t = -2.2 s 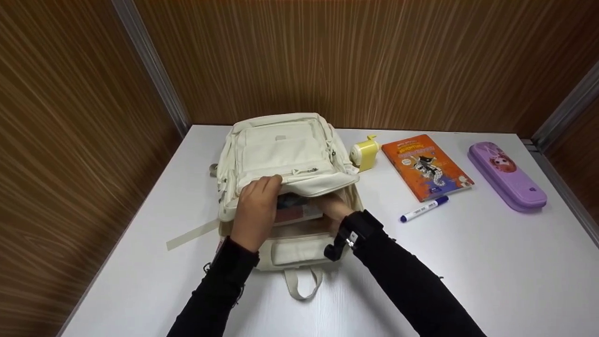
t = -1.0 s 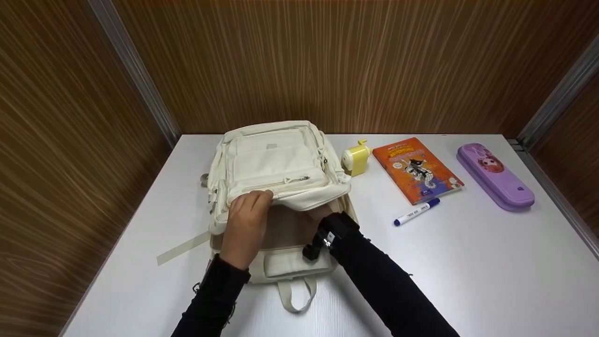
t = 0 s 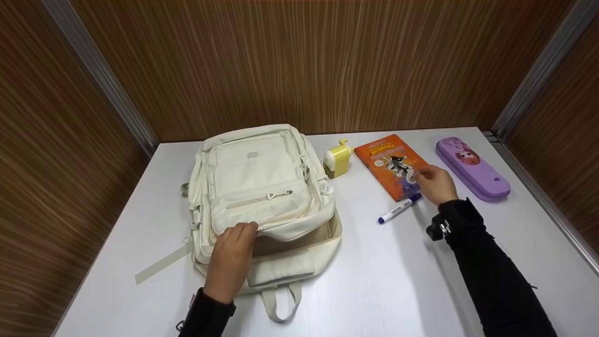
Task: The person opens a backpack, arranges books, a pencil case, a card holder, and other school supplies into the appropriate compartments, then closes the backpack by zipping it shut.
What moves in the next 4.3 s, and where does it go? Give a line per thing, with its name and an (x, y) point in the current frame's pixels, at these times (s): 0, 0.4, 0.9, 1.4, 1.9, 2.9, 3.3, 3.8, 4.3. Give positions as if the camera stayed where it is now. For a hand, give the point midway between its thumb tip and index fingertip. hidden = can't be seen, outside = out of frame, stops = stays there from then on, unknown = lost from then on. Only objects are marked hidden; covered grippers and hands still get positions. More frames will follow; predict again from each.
orange book: (395, 166) (396, 164) (396, 164) (399, 166) (400, 162) (398, 180) (387, 216) (337, 239) (301, 223)
left hand: (261, 229) (264, 237) (267, 242) (267, 242) (266, 239) (259, 212) (256, 196) stops
right hand: (420, 169) (435, 172) (429, 171) (425, 181) (426, 171) (430, 185) (423, 216) (373, 232) (330, 213)

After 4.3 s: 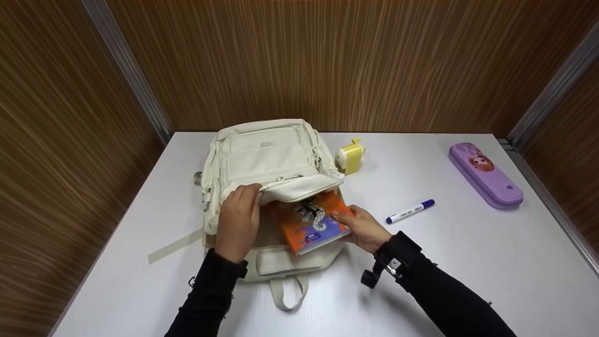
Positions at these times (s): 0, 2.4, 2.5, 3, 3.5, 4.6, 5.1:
left hand: (269, 188) (272, 205) (272, 208) (285, 244) (251, 221) (283, 248) (277, 228)
right hand: (339, 211) (308, 195) (313, 202) (339, 221) (299, 256) (344, 236) (346, 226)

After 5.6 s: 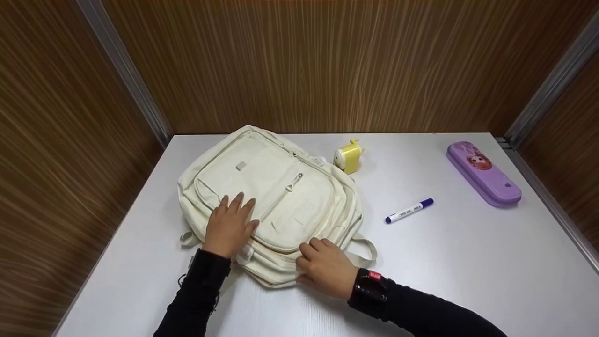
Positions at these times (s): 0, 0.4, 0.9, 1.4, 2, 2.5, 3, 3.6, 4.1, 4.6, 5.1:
left hand: (261, 208) (262, 215) (266, 224) (265, 225) (265, 225) (265, 224) (264, 225) (277, 239) (273, 241) (268, 242) (286, 248)
right hand: (306, 270) (317, 265) (337, 243) (290, 275) (267, 284) (269, 288) (265, 289) (292, 276) (316, 267) (342, 255) (343, 268)

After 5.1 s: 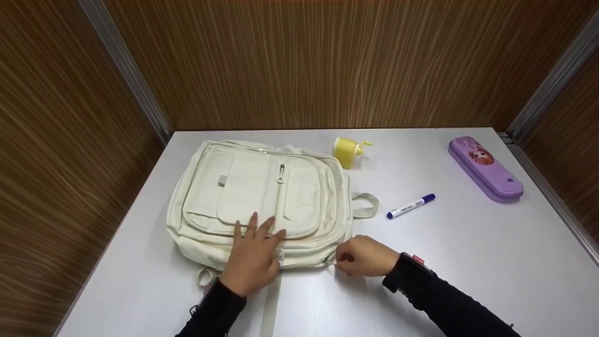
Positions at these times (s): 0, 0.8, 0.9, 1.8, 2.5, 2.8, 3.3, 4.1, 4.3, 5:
cream backpack: (261, 202) (261, 203) (260, 203) (266, 204) (272, 203) (272, 203) (272, 204) (277, 210) stops
left hand: (287, 243) (317, 258) (316, 259) (287, 278) (285, 270) (336, 247) (339, 235) (320, 260) (314, 263) (311, 270)
right hand: (345, 263) (345, 252) (345, 250) (377, 212) (380, 220) (376, 220) (374, 215) (381, 207) (379, 206) (364, 189)

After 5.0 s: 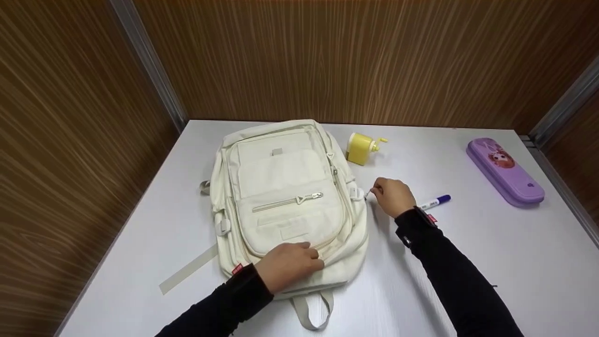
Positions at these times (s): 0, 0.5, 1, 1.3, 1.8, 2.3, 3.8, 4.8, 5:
left hand: (315, 266) (304, 271) (298, 266) (304, 269) (302, 278) (286, 273) (276, 275) (258, 272) (257, 272)
right hand: (378, 190) (377, 196) (375, 199) (361, 178) (343, 166) (347, 179) (362, 186) (370, 206) (359, 210)

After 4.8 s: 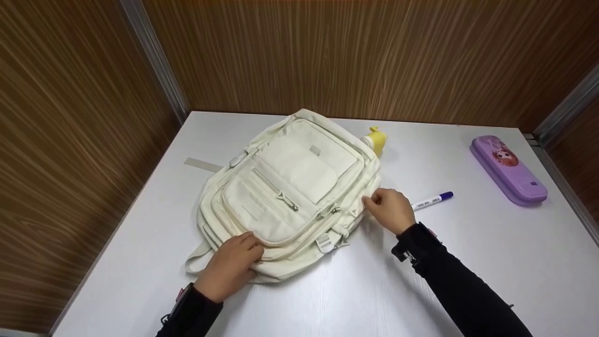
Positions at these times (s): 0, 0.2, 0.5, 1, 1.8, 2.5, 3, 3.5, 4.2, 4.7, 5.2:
left hand: (259, 264) (259, 265) (252, 265) (255, 264) (260, 261) (259, 266) (264, 274) (282, 269) (285, 270) (276, 269) (297, 267)
right hand: (372, 202) (362, 205) (353, 213) (335, 227) (299, 258) (322, 249) (325, 243) (324, 249) (317, 270) (341, 249) (343, 248)

